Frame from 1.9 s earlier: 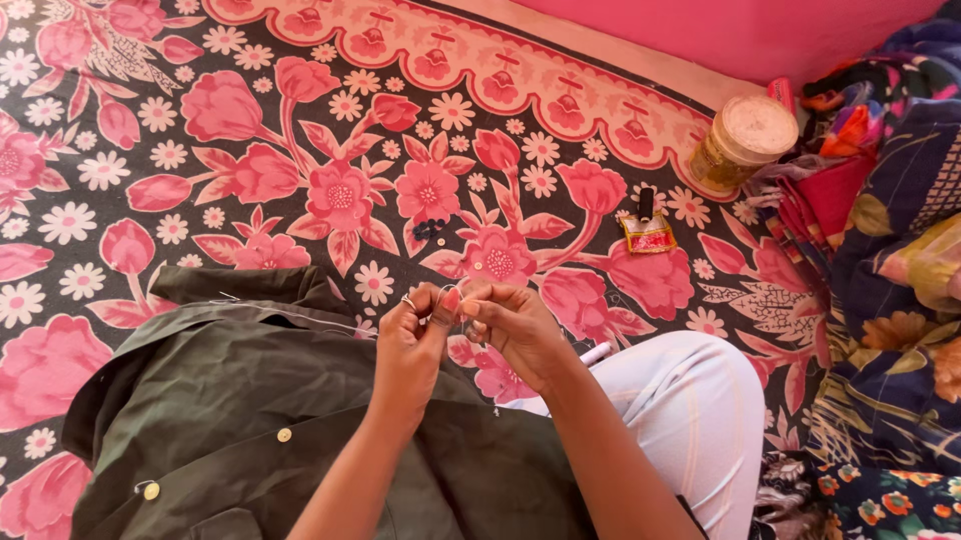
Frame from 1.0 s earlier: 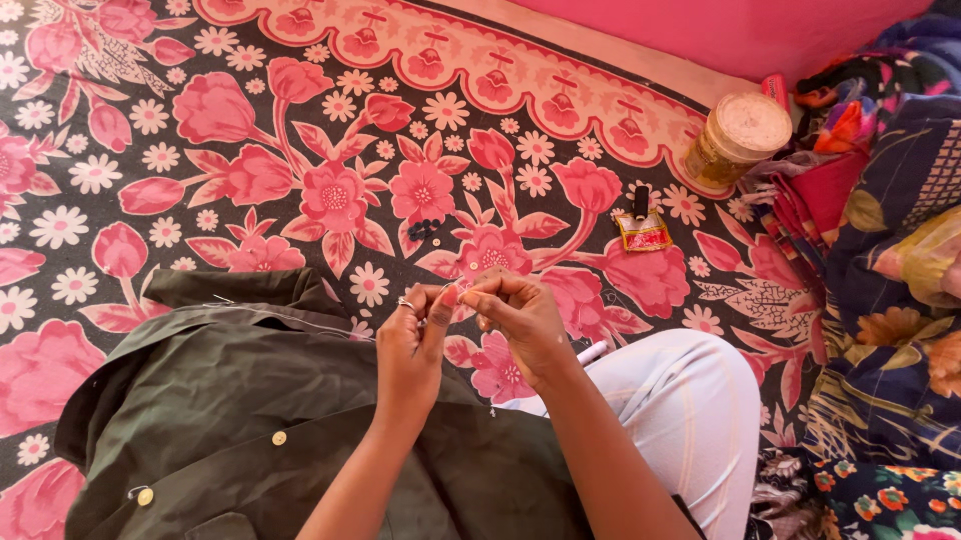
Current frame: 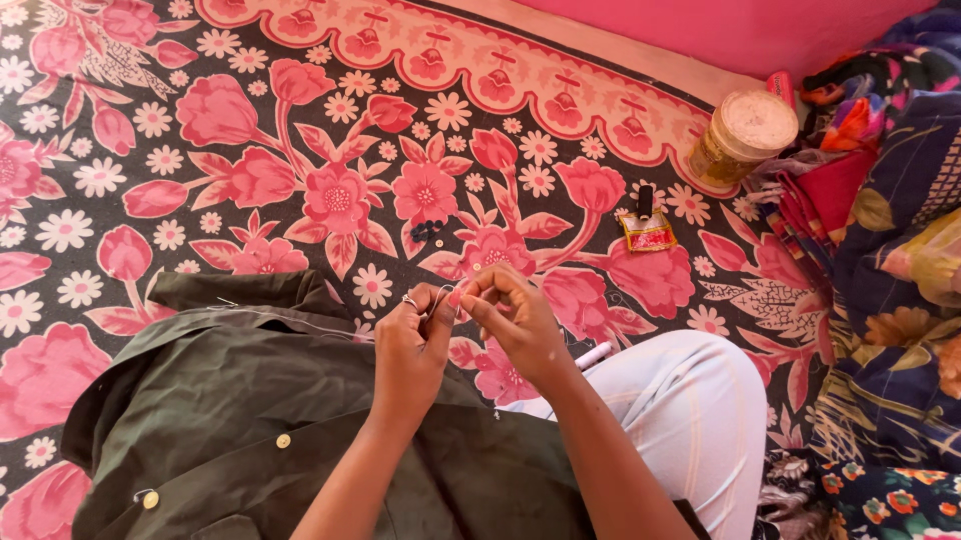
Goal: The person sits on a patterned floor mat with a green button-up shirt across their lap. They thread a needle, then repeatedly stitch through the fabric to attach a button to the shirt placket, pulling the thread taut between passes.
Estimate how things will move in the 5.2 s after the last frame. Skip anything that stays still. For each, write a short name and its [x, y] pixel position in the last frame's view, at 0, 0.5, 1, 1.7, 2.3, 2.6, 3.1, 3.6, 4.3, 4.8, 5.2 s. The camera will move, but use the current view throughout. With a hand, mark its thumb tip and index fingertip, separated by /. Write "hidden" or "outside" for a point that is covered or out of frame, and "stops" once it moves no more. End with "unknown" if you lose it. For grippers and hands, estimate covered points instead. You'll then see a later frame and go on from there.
white sewing thread: [453, 289] [452, 297] [454, 299] [453, 302] [459, 299] [449, 301] [460, 292] [450, 308] [420, 323] [438, 339] [414, 317]
thin metal sewing needle: [423, 314] [419, 316] [412, 315] [413, 316] hidden hidden hidden hidden hidden hidden [333, 319]
left hand: [453, 294]/[450, 311] [445, 290]/[451, 309] [437, 290]/[441, 310] [440, 289]/[443, 312] [434, 286]/[439, 312] [434, 284]/[439, 308] [440, 288]/[457, 312] [438, 291]/[447, 314] [416, 323]/[426, 327] [432, 334]/[434, 341] [365, 302]/[378, 322]
right hand: [469, 302]/[472, 302] [462, 304]/[460, 311] [463, 315]/[464, 314] [464, 312]/[462, 317] [480, 300]/[479, 299] [454, 315]/[455, 297] [490, 288]/[478, 300] [466, 308]/[464, 313] [459, 313]/[449, 291] [449, 347]/[450, 348] [473, 332]/[474, 335]

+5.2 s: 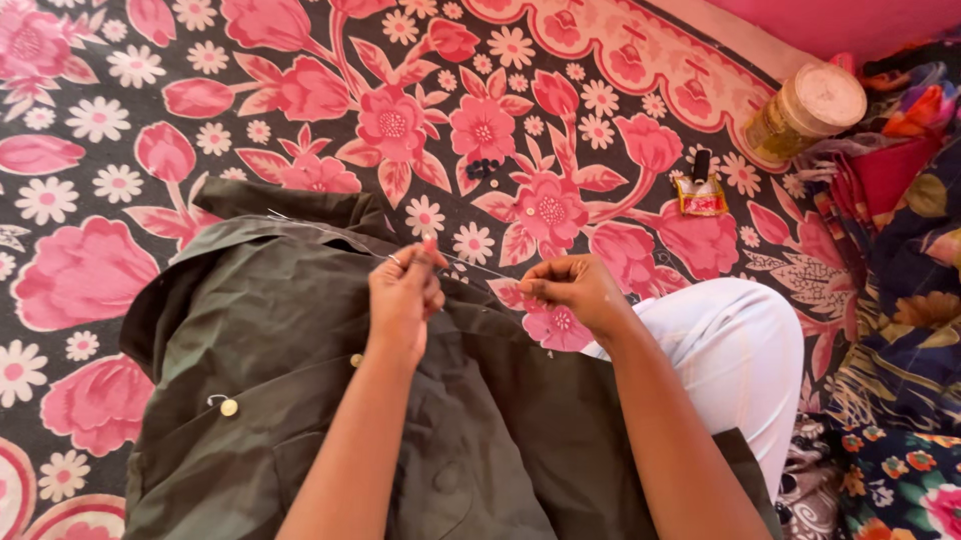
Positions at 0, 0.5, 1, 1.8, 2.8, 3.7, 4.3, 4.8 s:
white sewing thread: [473, 267] [459, 261] [466, 270] [502, 288] [486, 281] [493, 285] [492, 284] [492, 275]
left hand: [428, 247]/[440, 268] [460, 257]/[463, 285] [426, 242]/[439, 262] [510, 301]/[506, 304] [484, 270]/[481, 289] [490, 276]/[490, 294] [489, 277]/[488, 295] [485, 270]/[490, 292]
right hand: [528, 286]/[527, 290] [490, 283]/[481, 253] [496, 286]/[492, 285] [507, 263]/[497, 264] [506, 276]/[490, 292] [500, 298]/[498, 303] [501, 297]/[495, 300] [500, 283]/[500, 291]

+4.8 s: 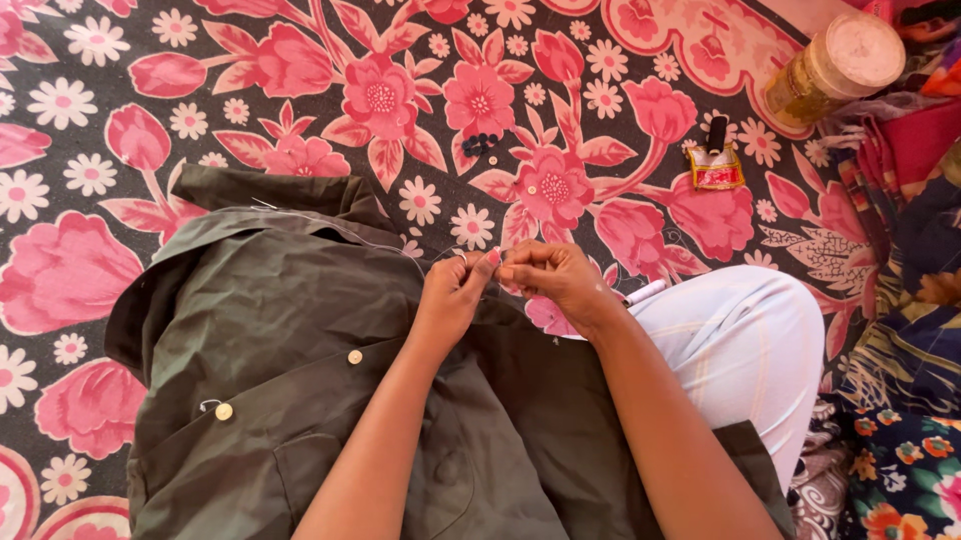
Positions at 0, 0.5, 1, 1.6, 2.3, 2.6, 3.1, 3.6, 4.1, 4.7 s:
left hand: [490, 257]/[496, 280] [467, 252]/[499, 266] [511, 266]/[502, 249] [502, 267]/[500, 274] [504, 266]/[503, 272] [502, 266]/[504, 271] [499, 264]/[502, 267] [501, 273]/[504, 276] [497, 267]/[503, 268] [497, 267]/[503, 265]
right hand: [507, 273]/[506, 280] [520, 261]/[516, 268] [523, 259]/[520, 266] [515, 263]/[513, 270] [521, 258]/[515, 262] [521, 258]/[515, 263] [519, 269]/[511, 265] [517, 275]/[512, 266] [519, 262]/[519, 261] [523, 250]/[516, 262]

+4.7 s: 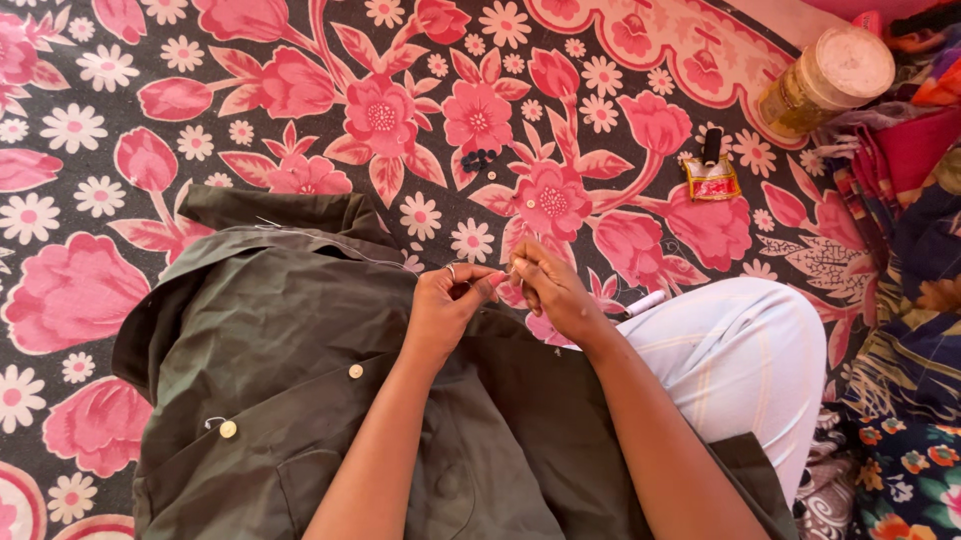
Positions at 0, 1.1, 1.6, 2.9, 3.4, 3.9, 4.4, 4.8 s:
white sewing thread: [508, 270] [498, 274] [493, 280] [480, 275] stops
left hand: [495, 278]/[501, 276] [490, 277]/[494, 274] [485, 276]/[486, 279] [463, 268]/[458, 279] [460, 270]/[459, 274] [467, 265]/[465, 274] [469, 264]/[468, 274] [460, 260]/[460, 269]
right hand: [519, 260]/[513, 273] [505, 274]/[515, 298] [503, 284]/[502, 282] [507, 278]/[505, 277] [522, 272]/[530, 267] [495, 290]/[490, 286] [484, 293]/[478, 263] [502, 291]/[497, 289]

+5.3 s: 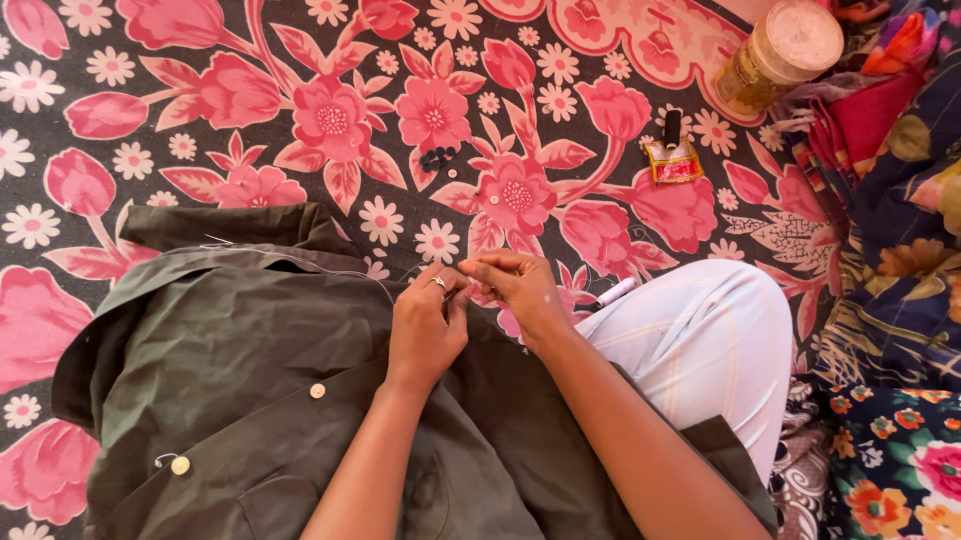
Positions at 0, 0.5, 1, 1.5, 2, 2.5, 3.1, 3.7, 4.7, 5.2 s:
left hand: [464, 287]/[461, 289] [448, 274]/[446, 277] [452, 277]/[452, 277] [451, 274]/[451, 275] [455, 270]/[454, 283] [455, 271]/[454, 287] [455, 271]/[456, 284] [454, 270]/[455, 283] [449, 266]/[449, 282] [446, 268]/[447, 282]
right hand: [472, 268]/[468, 268] [467, 286]/[456, 290] [467, 288]/[461, 296] [467, 288]/[461, 292] [468, 278]/[465, 284] [470, 278]/[463, 283] [471, 269]/[468, 274] [473, 264]/[469, 283] [463, 257]/[477, 286] [459, 274]/[463, 280]

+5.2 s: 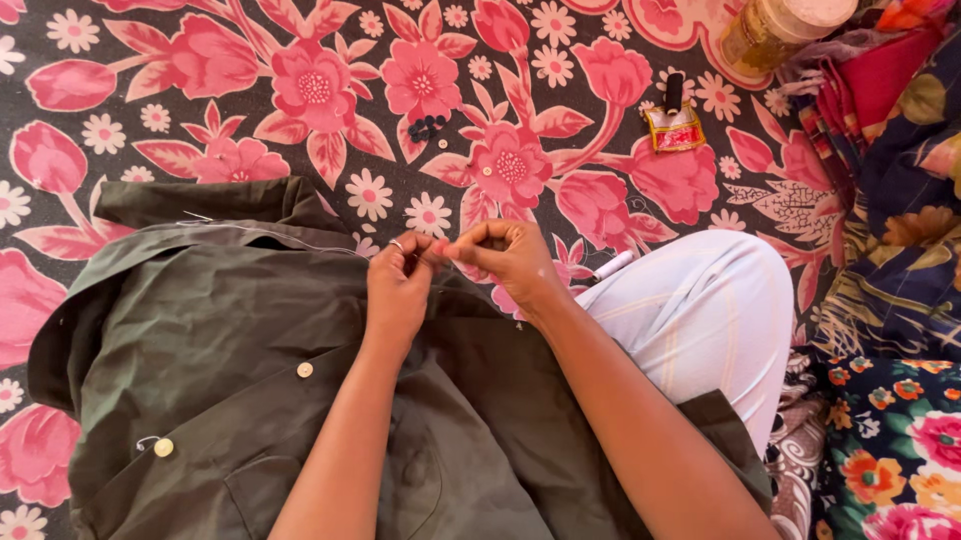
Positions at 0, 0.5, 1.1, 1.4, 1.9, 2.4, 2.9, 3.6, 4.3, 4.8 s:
white sewing thread: [444, 249] [446, 248] [433, 247] [426, 261] [438, 258] [446, 261] [439, 260] [446, 257] [452, 253] [453, 254]
left hand: [438, 243]/[440, 257] [435, 240]/[440, 256] [417, 237]/[427, 250] [394, 230]/[404, 251] [427, 237]/[429, 245] [440, 244]/[434, 252] [437, 242]/[429, 254] [440, 241]/[442, 256] [449, 246]/[447, 259] [450, 245]/[448, 261]
right hand: [452, 249]/[457, 254] [453, 240]/[460, 264] [451, 255]/[446, 252] [447, 264]/[445, 265] [457, 250]/[452, 253] [460, 254]/[451, 257] [454, 260]/[443, 269] [460, 259]/[457, 260] stops

